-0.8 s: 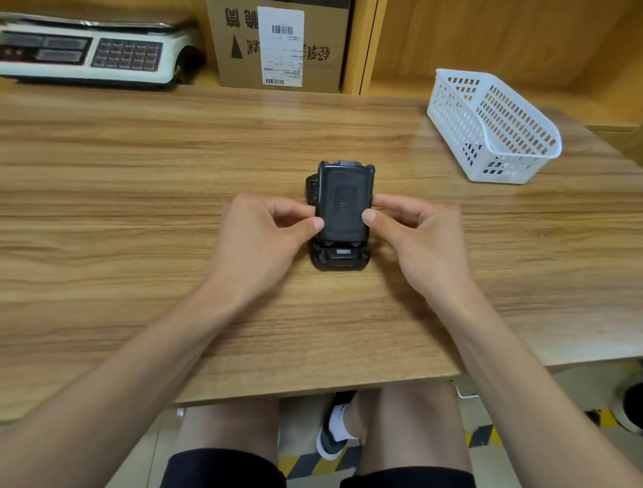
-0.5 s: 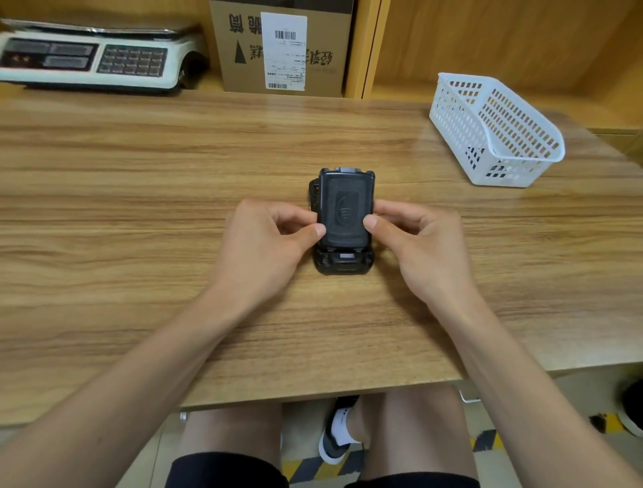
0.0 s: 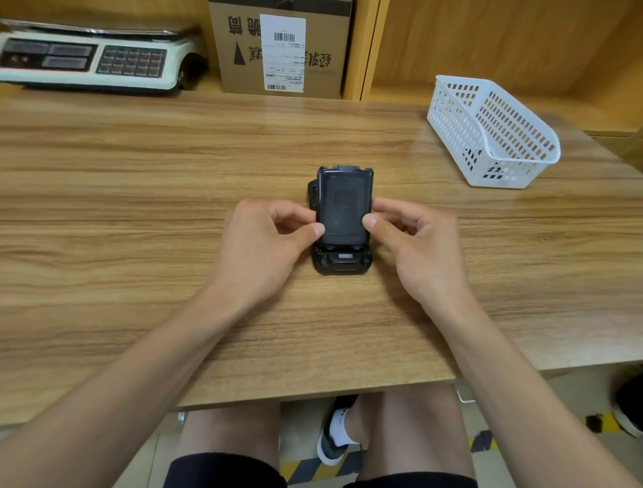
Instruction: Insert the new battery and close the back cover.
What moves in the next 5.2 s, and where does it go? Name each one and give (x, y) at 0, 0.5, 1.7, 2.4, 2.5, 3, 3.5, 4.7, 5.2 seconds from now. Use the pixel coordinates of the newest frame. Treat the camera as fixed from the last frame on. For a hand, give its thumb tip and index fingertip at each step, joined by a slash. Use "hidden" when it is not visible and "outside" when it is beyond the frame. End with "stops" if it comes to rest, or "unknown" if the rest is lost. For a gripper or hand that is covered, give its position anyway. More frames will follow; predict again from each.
black back cover: (344, 208) (346, 209) (342, 213) (341, 220) (342, 220) (341, 223) stops
left hand: (321, 225)/(324, 222) (323, 228)/(325, 225) (322, 233)/(317, 245) (326, 209)/(321, 180) (326, 210)/(320, 182) (325, 213)/(318, 189) (327, 216)/(317, 195) (329, 218)/(321, 193) (332, 214)/(325, 193)
right hand: (365, 216)/(363, 196) (370, 221)/(366, 206) (366, 224)/(359, 221) (367, 225)/(355, 224) (367, 225)/(355, 225) (366, 229)/(355, 232) (365, 229)/(356, 236) (352, 221)/(349, 190) (354, 218)/(349, 197)

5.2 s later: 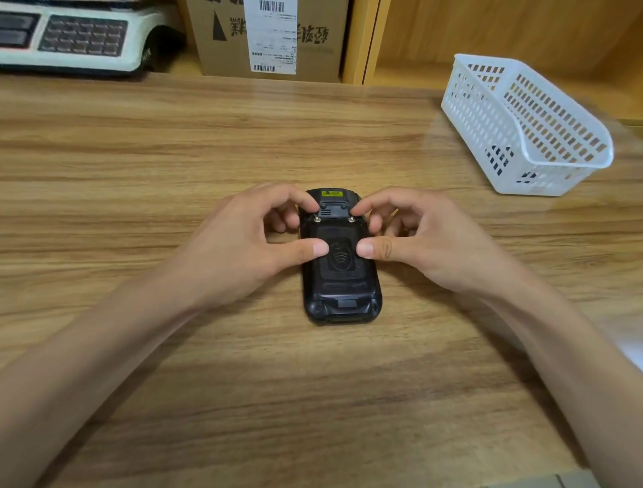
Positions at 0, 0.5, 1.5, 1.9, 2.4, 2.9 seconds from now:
left hand: (329, 246)/(320, 212) (329, 245)/(322, 210) (332, 247)/(323, 217) (328, 244)/(318, 219) (326, 241)/(317, 216) (324, 206)/(313, 212)
right hand: (358, 249)/(351, 216) (353, 249)/(356, 221) (352, 248)/(355, 220) (354, 249)/(355, 221) (355, 248)/(356, 220) (377, 219)/(371, 206)

